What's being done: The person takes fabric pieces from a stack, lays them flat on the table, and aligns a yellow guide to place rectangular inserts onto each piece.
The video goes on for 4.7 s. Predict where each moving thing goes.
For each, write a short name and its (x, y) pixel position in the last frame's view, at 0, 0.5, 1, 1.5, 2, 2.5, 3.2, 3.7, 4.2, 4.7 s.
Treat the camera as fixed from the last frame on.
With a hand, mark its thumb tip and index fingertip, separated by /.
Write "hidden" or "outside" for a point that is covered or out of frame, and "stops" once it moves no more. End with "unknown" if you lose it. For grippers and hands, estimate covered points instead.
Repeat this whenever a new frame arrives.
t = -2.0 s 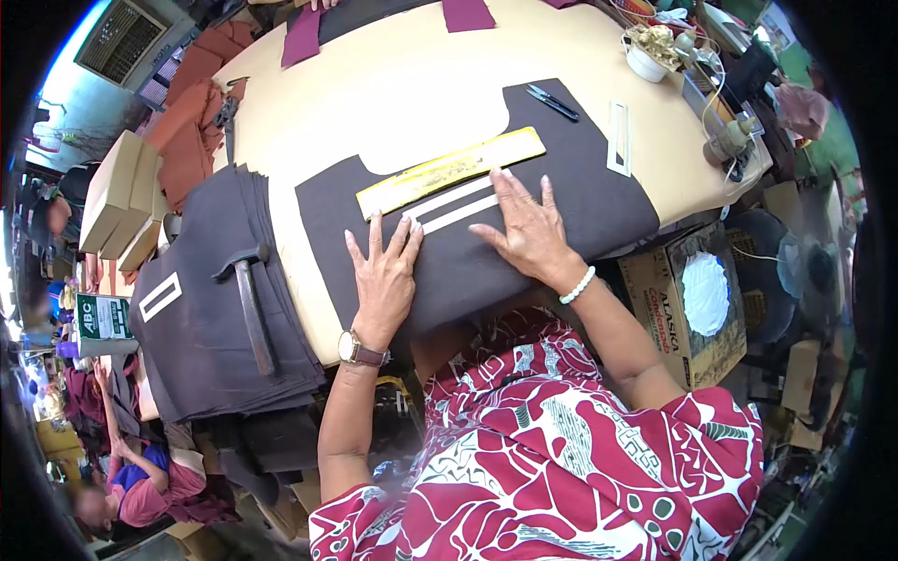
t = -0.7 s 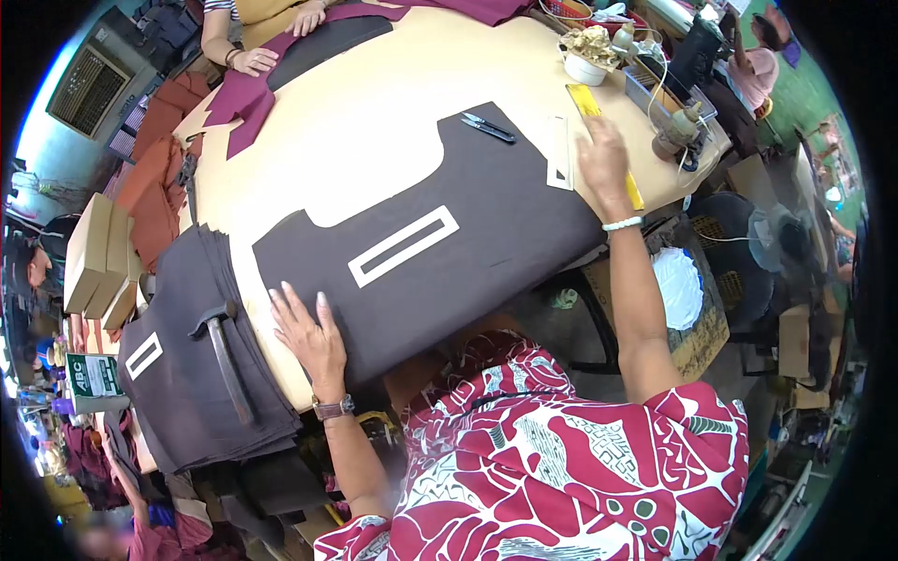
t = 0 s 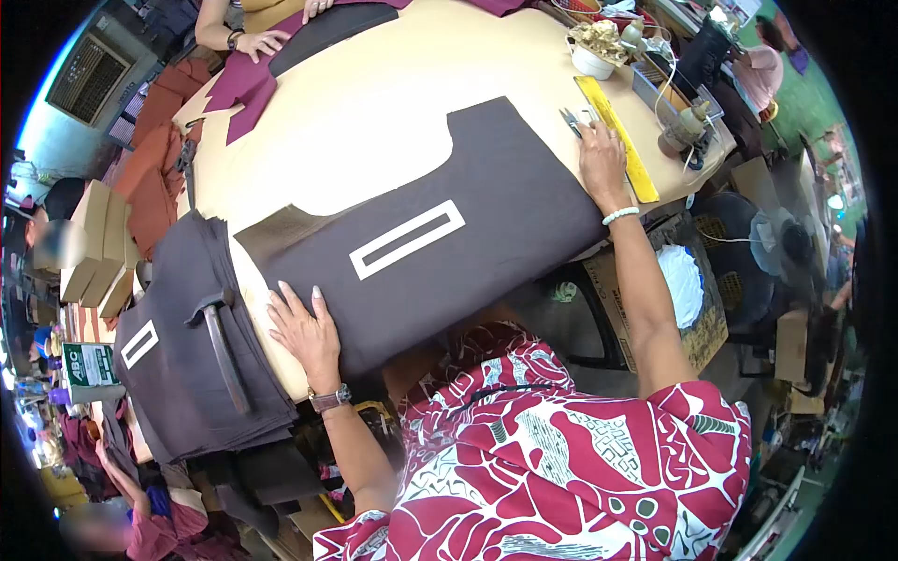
dark fabric piece with white rectangular insert: (428, 259) (386, 284) (193, 368) (192, 368) (193, 368) (173, 375) stops
plain dark fabric piece: hidden hidden hidden hidden hidden hidden hidden hidden (250, 512) (279, 478)
hammer: (223, 351) (223, 351) hidden hidden hidden (252, 302) (157, 360) (216, 317) (215, 340) (215, 340)
left hand: (313, 292)/(281, 283) (259, 328)/(250, 310) (110, 391)/(87, 378) (127, 336)/(109, 349) (148, 328)/(121, 340) (158, 323)/(130, 333) (161, 324)/(133, 331) (160, 322)/(132, 331) (217, 480)/(211, 494) (309, 455)/(297, 460)
right hand: (581, 136)/(584, 128) (503, 131)/(507, 122) (221, 236)/(203, 217) (205, 275)/(190, 247) (228, 262)/(212, 223) (251, 267)/(226, 228) (147, 310)/(127, 271) (206, 270)/(186, 238) (298, 384)/(259, 353) unknown

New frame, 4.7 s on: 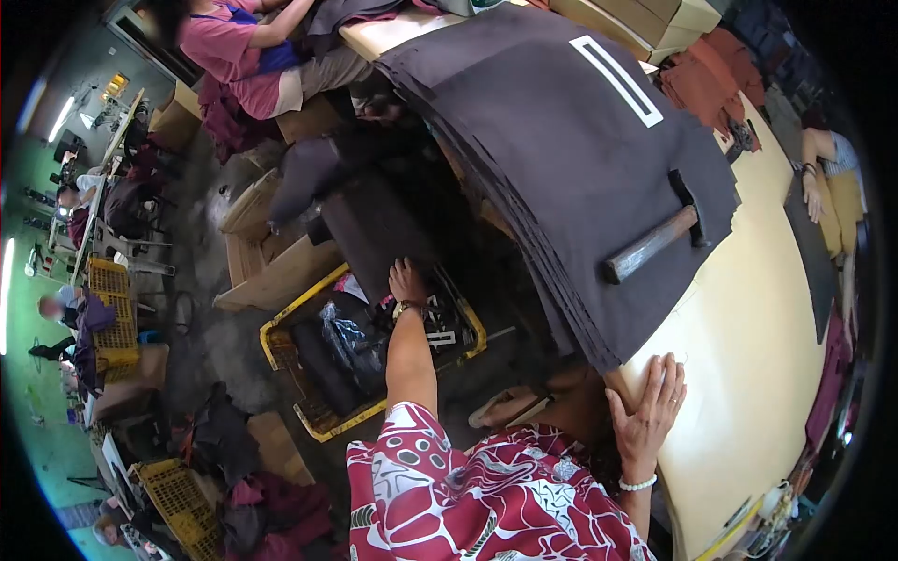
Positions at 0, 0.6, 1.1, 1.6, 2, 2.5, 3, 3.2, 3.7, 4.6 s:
plain dark fabric piece: (372, 231) (370, 226) (717, 392) (773, 419) (756, 398) hidden (758, 411) (761, 411) (824, 397) (725, 439)
left hand: (417, 274)/(406, 258) (387, 222)/(385, 215) (778, 322)/(769, 316) (835, 382)/(835, 375) (815, 326)/(813, 317) unknown

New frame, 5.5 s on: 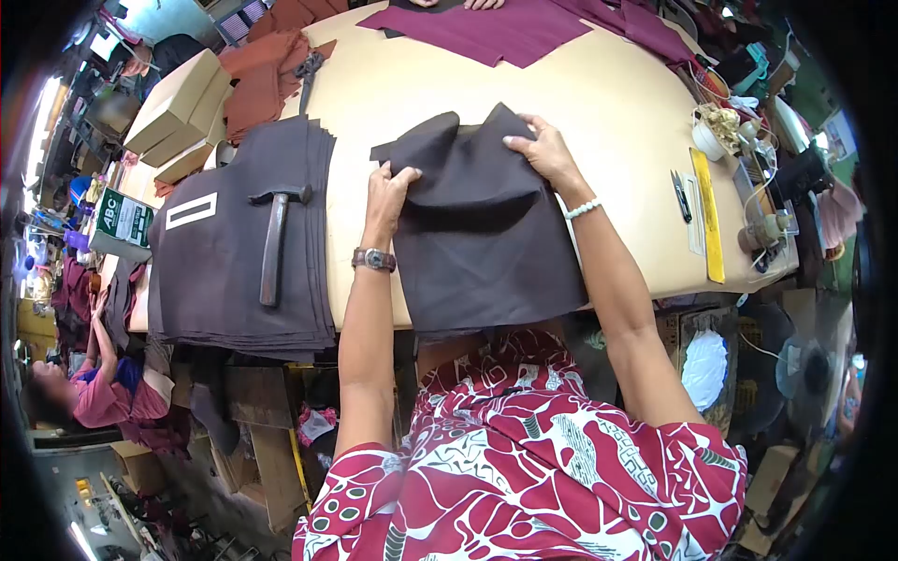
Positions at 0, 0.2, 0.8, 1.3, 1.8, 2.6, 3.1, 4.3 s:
plain dark fabric piece: (484, 224) (494, 212) (487, 213) (484, 216) (487, 206) (491, 212) (498, 212) (482, 200)
left hand: (416, 172)/(418, 169) (430, 135)/(429, 134) (424, 149)/(405, 133) (426, 223)/(420, 188) (433, 212)/(433, 186) (437, 222)/(430, 191) (435, 225)/(429, 191) (585, 265)/(571, 215)
right hand: (506, 138)/(523, 115) (539, 132)/(553, 114) (538, 138)/(558, 120) (539, 191)/(567, 148) (543, 174)/(563, 133) (555, 174)/(564, 131) (555, 173)/(563, 129) (569, 176)/(557, 143)

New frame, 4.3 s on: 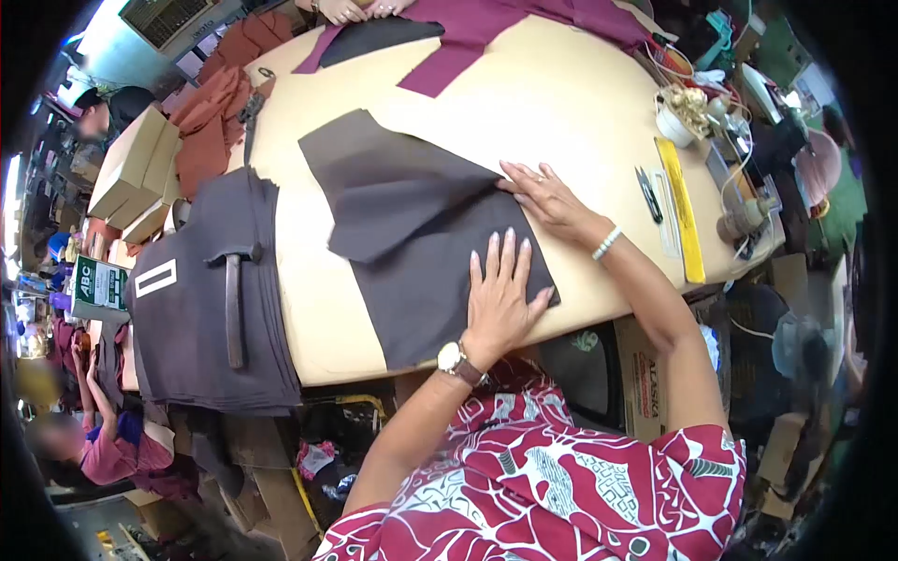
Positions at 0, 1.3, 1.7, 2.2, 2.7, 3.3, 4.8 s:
plain dark fabric piece: (428, 238) (441, 301) (447, 303) (450, 296) (450, 299) (449, 301) (478, 266)
thread snips: (648, 195) (643, 180) (576, 190) (530, 215) (527, 217) (526, 219) (616, 203)
left hand: (546, 292)/(525, 241) (501, 202)/(489, 187) (503, 199)/(500, 183) (504, 205)/(503, 183) (506, 209)/(503, 185) (507, 210)/(504, 186) (391, 293)/(367, 260)
right hand: (520, 197)/(503, 163) (647, 185)/(653, 186) (578, 184)/(573, 178) (532, 208)/(527, 190) (530, 210)/(533, 186) (528, 212)/(534, 185) (404, 277)/(419, 246)

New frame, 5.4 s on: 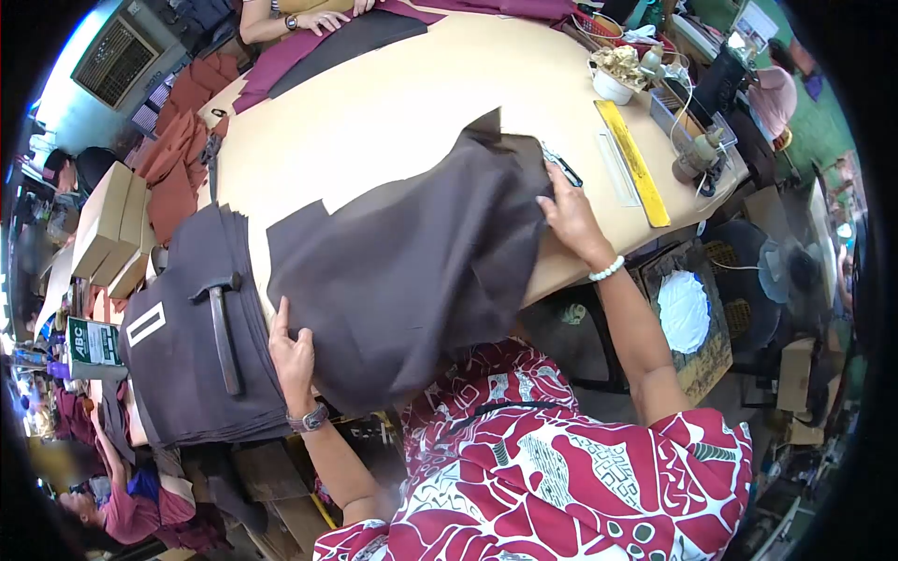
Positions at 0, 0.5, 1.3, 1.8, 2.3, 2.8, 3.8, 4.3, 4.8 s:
plain dark fabric piece: (414, 273) (435, 275) (442, 270) (442, 270) (442, 270) (442, 270) (439, 270) (425, 276) (425, 277)
yellow ruler guide: (636, 161) (636, 161) (636, 161) (636, 161) (640, 156) (636, 118) (424, 235) (424, 235) (418, 228)
thread snips: (564, 168) (564, 168) (638, 115) (674, 70) hidden hidden hidden hidden hidden
left hand: (302, 332)/(283, 299) (390, 291)/(347, 260) unknown
right hand: (543, 197)/(549, 158) (526, 230)/(532, 185) (647, 117)/(644, 113) (679, 82)/(680, 82) (642, 152)/(651, 150) (648, 149)/(672, 121) (500, 127)/(505, 105) (511, 113)/(508, 91) (519, 192)/(513, 179)

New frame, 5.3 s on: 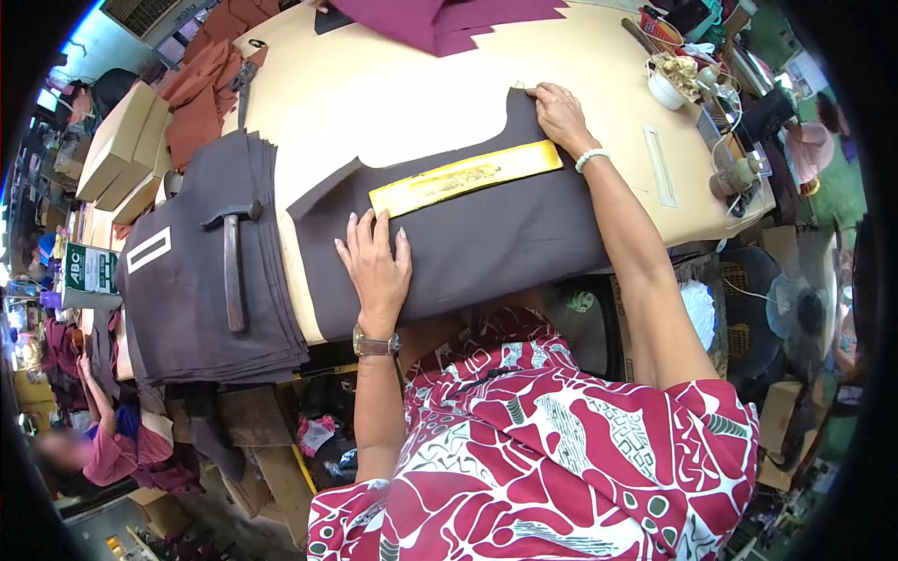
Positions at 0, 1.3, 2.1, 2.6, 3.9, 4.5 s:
yellow ruler guide: (466, 177) (455, 167) (450, 170) stops
right hand: (541, 100)/(532, 92) (559, 170)/(551, 153) (554, 173)/(546, 156) (552, 174)/(546, 158) (547, 177)/(542, 160) (543, 178)/(539, 160)

